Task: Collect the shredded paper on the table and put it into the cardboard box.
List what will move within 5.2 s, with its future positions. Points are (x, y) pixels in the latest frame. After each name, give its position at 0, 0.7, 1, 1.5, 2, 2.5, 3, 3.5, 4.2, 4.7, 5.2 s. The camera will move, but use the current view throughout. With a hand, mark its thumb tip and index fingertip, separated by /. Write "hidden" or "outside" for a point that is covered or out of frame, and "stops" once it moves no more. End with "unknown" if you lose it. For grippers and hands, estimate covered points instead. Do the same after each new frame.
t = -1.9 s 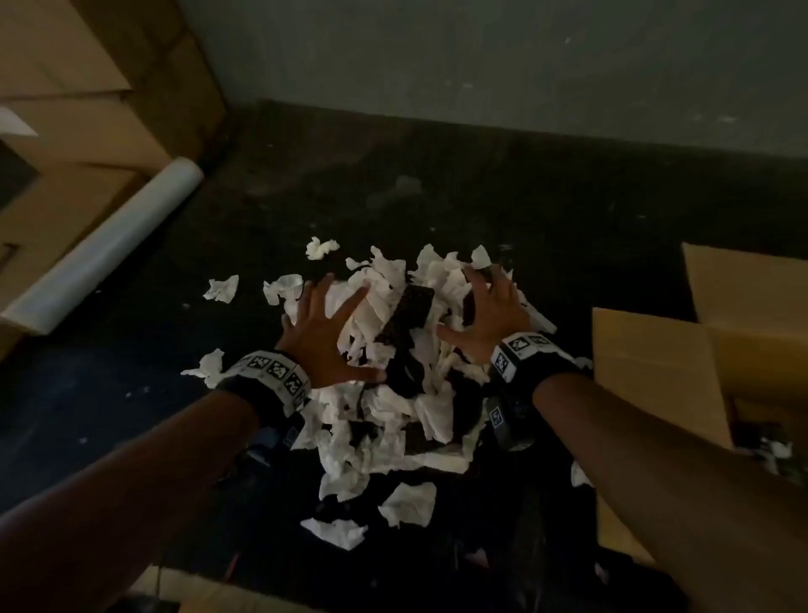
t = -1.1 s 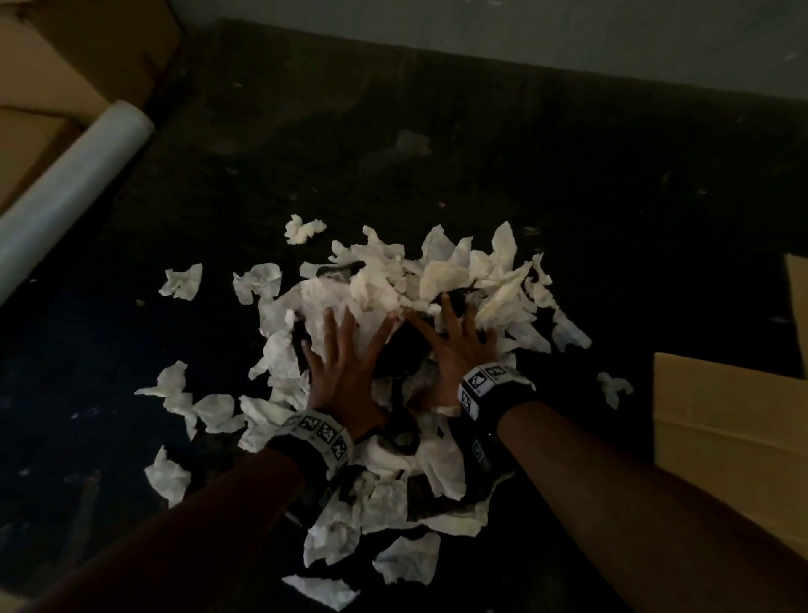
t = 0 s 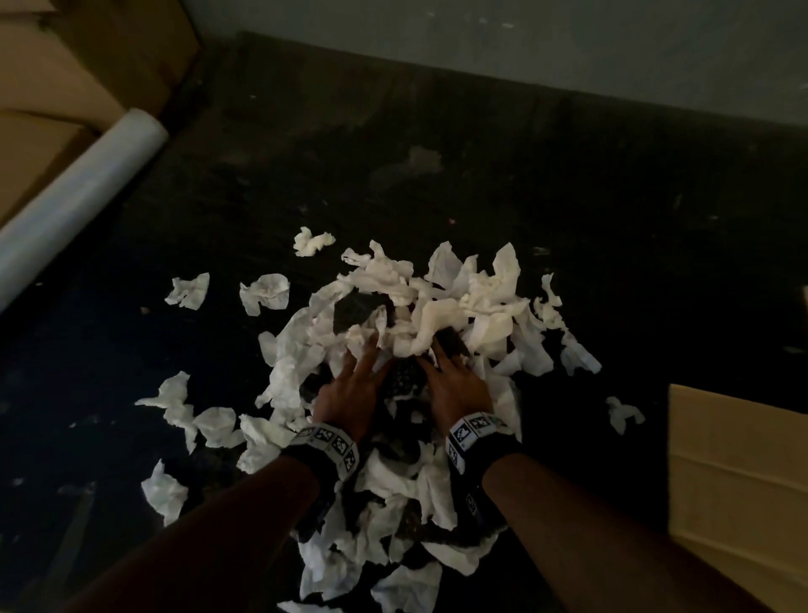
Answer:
pile of shredded white paper: (398, 377) (399, 383) (401, 384) (405, 375) (403, 397) (395, 422) (403, 389) (399, 376) (386, 398) stops
bunch of white and black paper scraps: (401, 386) (399, 380) (405, 381) (408, 394) (404, 386) (404, 430) (407, 428) (405, 421) (404, 397) (414, 410) (416, 410)
left hand: (375, 391)/(393, 345) (389, 403)/(389, 339) (388, 415)/(405, 352) (381, 421)/(414, 372) (379, 412)/(396, 343) (402, 525)/(385, 374) (391, 507)/(399, 379) (394, 444)/(393, 392) (374, 426)/(385, 357) (381, 450)/(398, 364) (388, 459)/(392, 378)
right hand: (423, 384)/(414, 363) (415, 386)/(408, 334) (414, 410)/(407, 347) (438, 397)/(422, 371) (424, 403)/(421, 347) (420, 495)/(437, 359) (424, 500)/(408, 375) (409, 443)/(413, 375) (428, 391)/(425, 343) (437, 415)/(442, 345) (456, 416)/(461, 323)

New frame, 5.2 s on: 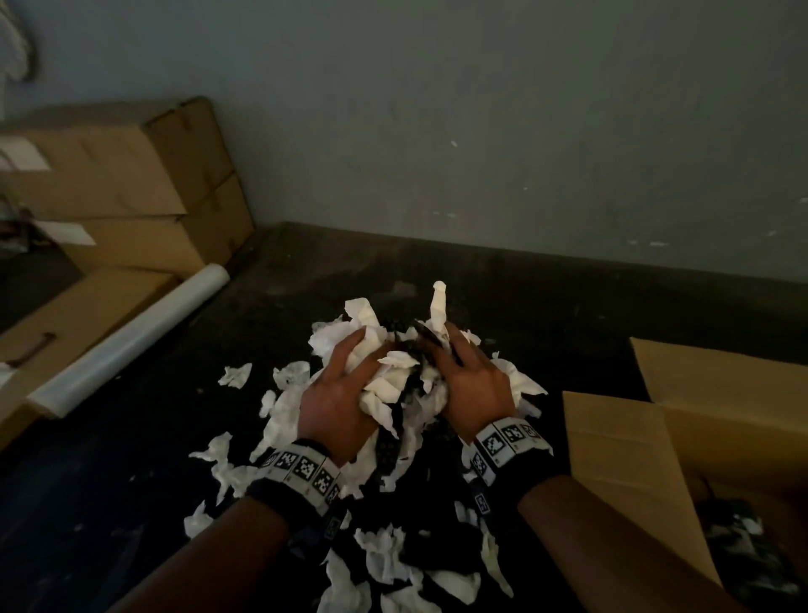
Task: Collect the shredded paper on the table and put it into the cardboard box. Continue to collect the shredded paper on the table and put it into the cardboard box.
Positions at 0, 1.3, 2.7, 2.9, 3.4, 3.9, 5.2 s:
pile of shredded white paper: (366, 468) (366, 468) (366, 468) (366, 468) (366, 468) (408, 414) (377, 427)
bunch of white and black paper scraps: (404, 386) outside (774, 531) (806, 558) (736, 513) (736, 513) hidden
left hand: (390, 411)/(392, 349) outside outside/(748, 468) outside/(769, 447) (721, 427)/(692, 366) (430, 412)/(411, 370) (358, 385)/(339, 365)
right hand: (425, 385)/(422, 328) outside outside/(771, 500) outside/(806, 483) (746, 443)/(736, 389) (470, 405)/(471, 363) (390, 395)/(409, 363)

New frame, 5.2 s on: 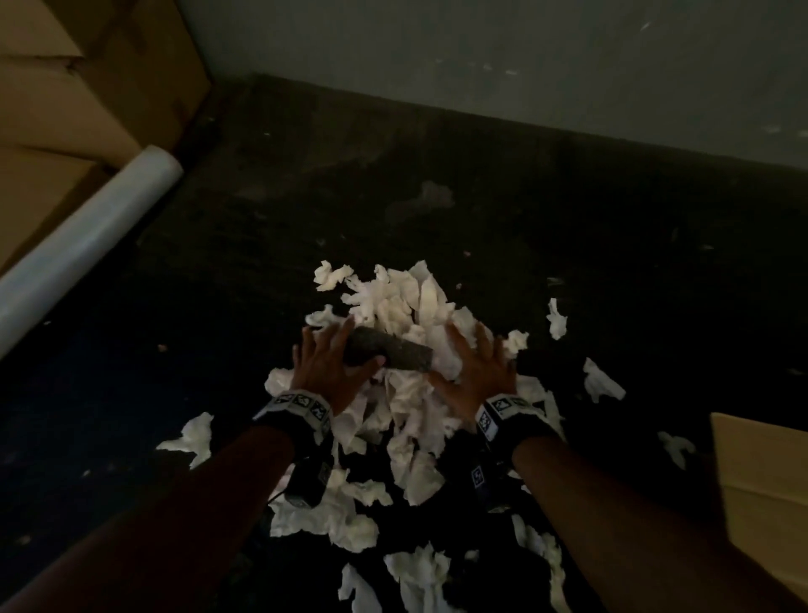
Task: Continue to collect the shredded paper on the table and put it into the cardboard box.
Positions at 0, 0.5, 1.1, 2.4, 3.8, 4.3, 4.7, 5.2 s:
pile of shredded white paper: (398, 379) (409, 383) (412, 393) (410, 408) (404, 431) (405, 436) (405, 437) (402, 404)
left hand: (381, 358)/(352, 319) (382, 291)/(352, 254) (427, 422)/(405, 338) (416, 539)/(384, 458) outside/(371, 510) outside/(382, 497) (402, 526)/(402, 386) (407, 452)/(396, 350)
right hand: (427, 372)/(451, 323) (494, 324)/(541, 295) (452, 405)/(482, 341) (517, 492)/(560, 453) outside/(431, 530) outside/(458, 498) (418, 515)/(428, 381) (407, 441)/(403, 342)

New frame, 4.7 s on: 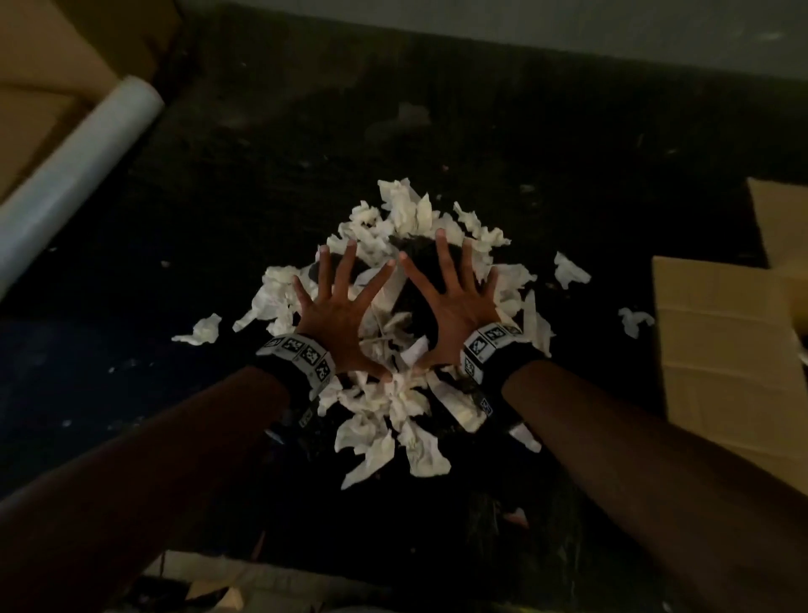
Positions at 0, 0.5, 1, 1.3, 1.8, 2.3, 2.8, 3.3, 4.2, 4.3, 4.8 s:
pile of shredded white paper: (394, 316) (391, 294) (392, 330) (410, 334) stops
bunch of white and black paper scraps: hidden (391, 296) (389, 311) (392, 308) (391, 294) (421, 240) (783, 222) outside outside outside outside
left hand: (395, 380)/(388, 264) (398, 336)/(383, 252) (382, 319)/(383, 276) (380, 318)/(383, 278) (373, 305)/(384, 266) (405, 250)/(412, 199) (737, 229)/(781, 144) outside outside outside outside
right hand: (408, 372)/(410, 256) (397, 327)/(389, 244) (411, 300)/(396, 281) (409, 288)/(396, 283) (425, 294)/(399, 261) (461, 242)/(433, 183) (784, 233)/outside outside outside outside outside

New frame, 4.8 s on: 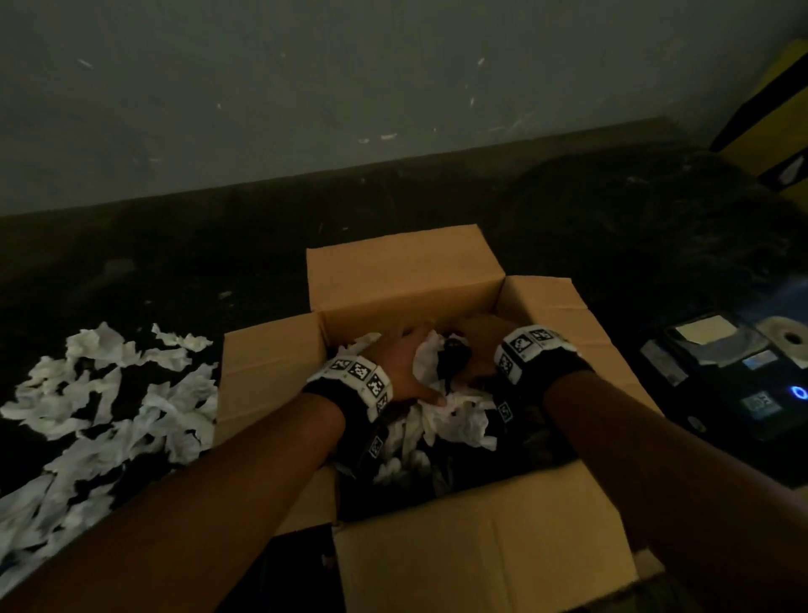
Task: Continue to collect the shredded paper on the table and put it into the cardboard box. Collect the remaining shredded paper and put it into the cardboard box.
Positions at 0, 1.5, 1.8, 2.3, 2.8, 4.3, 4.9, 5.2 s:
pile of shredded white paper: (114, 423) (70, 470) (82, 455) (109, 437) (119, 427) (72, 454) (109, 431) (104, 422)
bunch of white and black paper scraps: (442, 392) (317, 419) (317, 419) (317, 419) (317, 419) hidden hidden hidden
left hand: (446, 401)/(430, 322) (29, 574)/outside (68, 527)/(45, 476) (102, 508)/(88, 460) (94, 489)/(86, 446) (2, 478)/outside (31, 425)/outside (79, 418)/(51, 390)
right hand: (437, 389)/(441, 338) (55, 568)/(79, 492) (114, 509)/(141, 447) (160, 487)/(190, 448) (268, 366)/(302, 354) (31, 498)/(62, 444) (190, 361)/(230, 335) (127, 389)/(159, 358)

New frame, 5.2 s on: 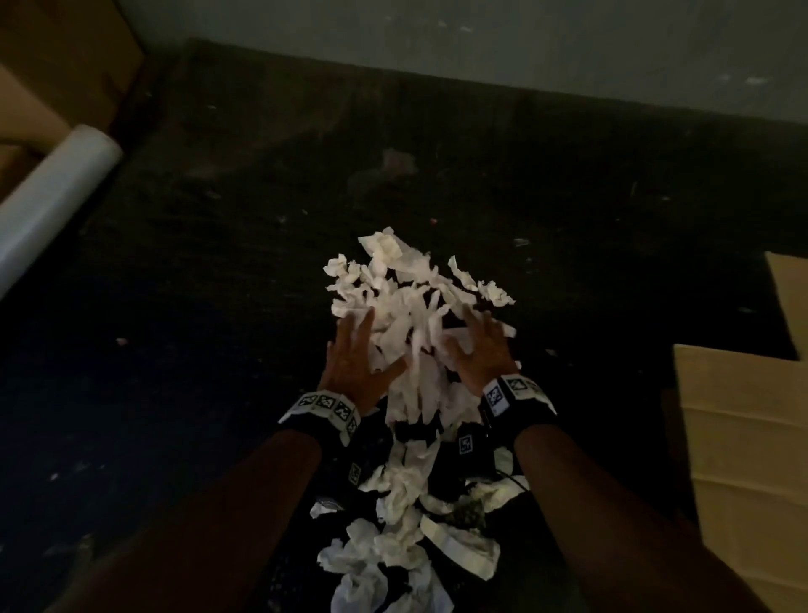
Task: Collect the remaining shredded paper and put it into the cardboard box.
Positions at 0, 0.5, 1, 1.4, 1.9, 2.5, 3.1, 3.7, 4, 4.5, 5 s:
pile of shredded white paper: (410, 360) (411, 367) (415, 361) (414, 339) (417, 330) (412, 331) (407, 346) (416, 366) stops
bunch of shredded white paper: hidden hidden hidden (412, 505) (426, 481) (411, 376) (405, 374) (408, 367) (406, 360) (413, 327) (688, 355)
left hand: (408, 357)/(368, 306) (389, 508)/(370, 427) outside/(393, 513) (405, 546)/(418, 483) (383, 506)/(415, 462) (416, 419)/(393, 346) (407, 432)/(400, 322) (388, 390)/(399, 344) (387, 387)/(400, 339) (395, 357)/(410, 311) (647, 394)/(704, 320)
right hand: (446, 335)/(469, 306) (428, 483)/(457, 406) outside/(434, 502) (429, 534)/(427, 471) (459, 498)/(436, 444) (434, 415)/(437, 335) (421, 422)/(406, 309) (419, 380)/(417, 348) (429, 364)/(419, 341) (445, 367)/(433, 309) (714, 408)/(724, 331)

